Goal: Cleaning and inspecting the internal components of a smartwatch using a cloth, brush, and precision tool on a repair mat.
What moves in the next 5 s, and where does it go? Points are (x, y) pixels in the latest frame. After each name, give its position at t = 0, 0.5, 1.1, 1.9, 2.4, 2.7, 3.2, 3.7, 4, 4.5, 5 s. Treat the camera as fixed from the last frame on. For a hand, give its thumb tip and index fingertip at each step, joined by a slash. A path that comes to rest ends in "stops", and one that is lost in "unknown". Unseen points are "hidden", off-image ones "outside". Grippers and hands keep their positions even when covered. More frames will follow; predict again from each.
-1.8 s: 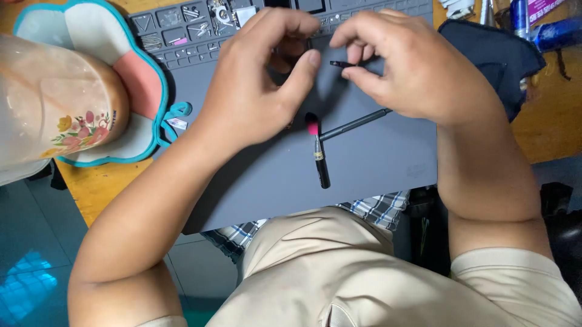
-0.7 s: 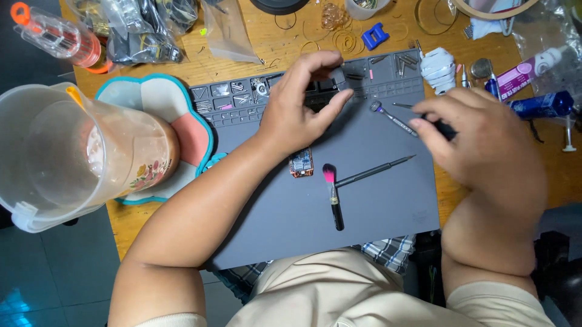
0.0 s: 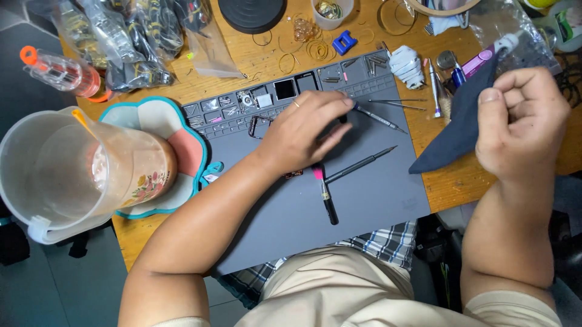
dark navy cleaning cloth: (459, 123) (333, 95) (375, 70) (345, 90) (350, 91) (347, 93) (347, 84) (349, 90) (355, 90) (351, 91) (340, 100)
left hand: (349, 125)/(350, 105) (337, 130)/(335, 112) (338, 112)/(347, 93) (321, 88)/(330, 90) (335, 99)/(334, 88) (338, 98)/(335, 96) (327, 83)/(335, 97) (323, 81)/(327, 101) (324, 82)/(329, 95) (327, 89)/(334, 90) (332, 97)/(333, 92)
right hand: (492, 87)/(493, 92) (350, 115)/(355, 100) (394, 75)/(383, 74) (360, 102)/(376, 118) (350, 106)/(345, 104) (353, 100)/(352, 105) (359, 87)/(356, 88) (356, 94)/(351, 99) (354, 94)/(343, 103) (357, 85)/(347, 101) (351, 96)/(347, 97)

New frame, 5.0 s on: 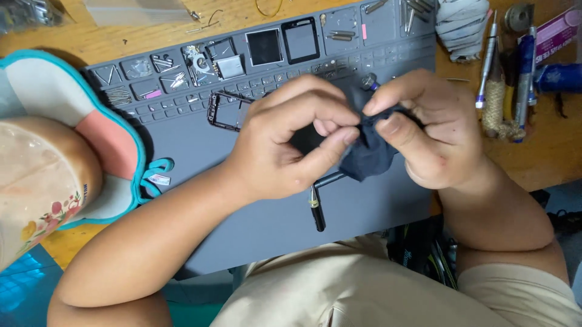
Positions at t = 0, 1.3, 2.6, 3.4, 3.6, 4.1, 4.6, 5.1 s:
small black watch component with round silver disc: hidden hidden (360, 131) (363, 126) (368, 129) (371, 108) (381, 137) (302, 227)
dark navy cleaning cloth: (371, 147) (378, 159) (374, 149) (377, 145) (381, 144) (383, 132) (401, 150) (420, 159)
left hand: (356, 132)/(357, 121) (345, 135)/(351, 121) (356, 143)/(353, 133) (353, 139)/(355, 118) (357, 142)/(355, 127) (349, 129)/(346, 118) (367, 152)/(362, 144) (266, 238)/(289, 218)
right hand: (383, 117)/(374, 109) (392, 129)/(367, 129) (378, 138)/(371, 121) (369, 135)/(373, 114) (368, 133)/(377, 121) (386, 129)/(376, 123) (417, 124)/(404, 102) (408, 118)/(401, 97)

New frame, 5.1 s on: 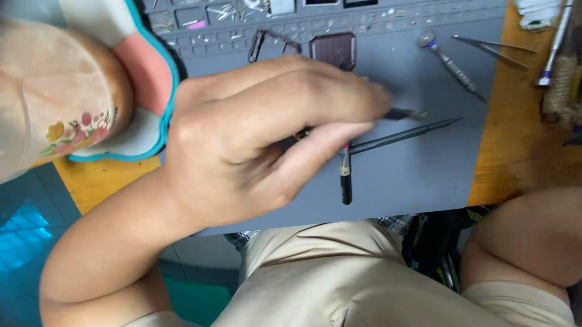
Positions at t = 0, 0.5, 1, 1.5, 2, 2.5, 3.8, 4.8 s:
small black watch component with round silver disc: (402, 114) (308, 158) (306, 131) (304, 136) (296, 117) (303, 111) (304, 113) (324, 99)
dark navy cleaning cloth: (500, 110) (512, 126) (512, 126) hidden hidden hidden hidden hidden
left hand: (357, 122)/(378, 112) (291, 167)/(290, 147) (294, 148)/(292, 121) (289, 143)/(289, 139) (274, 116)/(281, 104) (293, 123)/(293, 103) (296, 123)/(302, 107) (279, 103)/(288, 94)
right hand: (489, 64)/(483, 39) (323, 171)/(314, 136) (311, 139)/(308, 128) (315, 145)/(301, 140) (322, 119)/(312, 123) (320, 111)/(315, 116) (318, 117)/(313, 103) (336, 103)/(336, 85)

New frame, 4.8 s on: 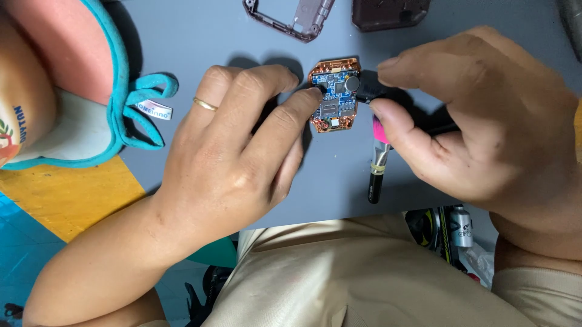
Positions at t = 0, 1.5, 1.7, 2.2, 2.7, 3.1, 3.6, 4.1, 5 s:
small black watch component with round silver disc: (364, 85) (315, 166) (316, 164) (323, 96) (325, 82) (328, 82) stops
copper smartwatch body with blue circuit board: (334, 94) (323, 100) (323, 100) (323, 100) (327, 93) stops
left hand: (296, 106)/(311, 88) (318, 175)/(312, 105) (321, 174)/(312, 105) (300, 132)/(294, 92) (311, 122)/(317, 83) (321, 129)/(324, 86) (320, 127)/(322, 83) (318, 125)/(321, 81) (296, 134)/(325, 79)
right hand: (381, 90)/(390, 66) (345, 176)/(343, 167) (357, 176)/(354, 172) (349, 97)/(358, 89) (346, 85)/(356, 73) (347, 83)/(357, 73) (346, 81)/(356, 62) (369, 61)/(340, 48) (366, 89)/(345, 61)

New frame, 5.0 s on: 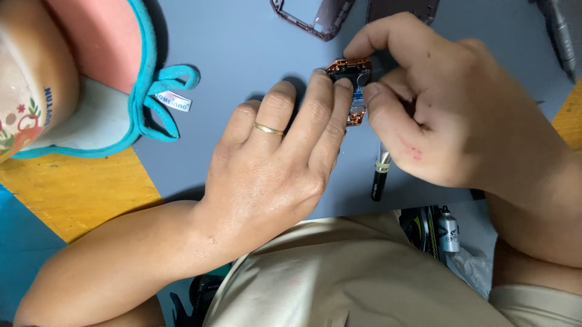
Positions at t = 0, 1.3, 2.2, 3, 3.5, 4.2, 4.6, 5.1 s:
small black watch component with round silver disc: (351, 75) (344, 85) stops
long dark gray precision screwdriver: (526, 99) (526, 99) (460, 155) outside outside outside outside hidden
copper smartwatch body with blue circuit board: (349, 92) (342, 97) (355, 110) (350, 109) (343, 107) (343, 96) stops
left hand: (318, 127)/(343, 78) (339, 143)/(337, 93) (363, 174)/(358, 115) (361, 193)/(358, 142) (355, 186)/(355, 141) (343, 154)/(331, 128) (326, 150)/(312, 110) (322, 170)/(307, 93)
right hand: (379, 89)/(360, 63) (492, 97)/(517, 52) (451, 158)/(452, 135) outside outside outside outside (469, 175)/(549, 168)

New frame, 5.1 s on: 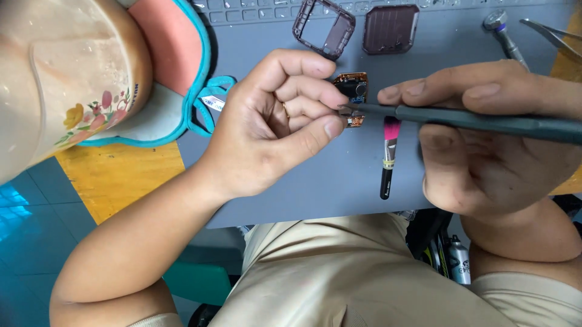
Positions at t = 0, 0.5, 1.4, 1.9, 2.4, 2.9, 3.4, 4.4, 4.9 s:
long dark gray precision screwdriver: (473, 121) (466, 146) (435, 193) (440, 197) (458, 180) (463, 108) (459, 107) (451, 105) (454, 100)
left hand: (337, 128)/(327, 74) (336, 116)/(328, 83) (316, 103)/(331, 48) (317, 106)/(329, 53) (339, 142)/(350, 114) (361, 157)/(366, 114) (353, 132)/(380, 107) (355, 128)/(375, 103) (352, 129)/(371, 108)
right hand: (436, 117)/(474, 96) (446, 146)/(453, 118) (408, 181)/(451, 195) (413, 168)/(451, 190) (415, 164)/(460, 169) (411, 99)/(440, 80) (408, 108)/(436, 82) (401, 102)/(427, 76) (386, 97)/(448, 102)

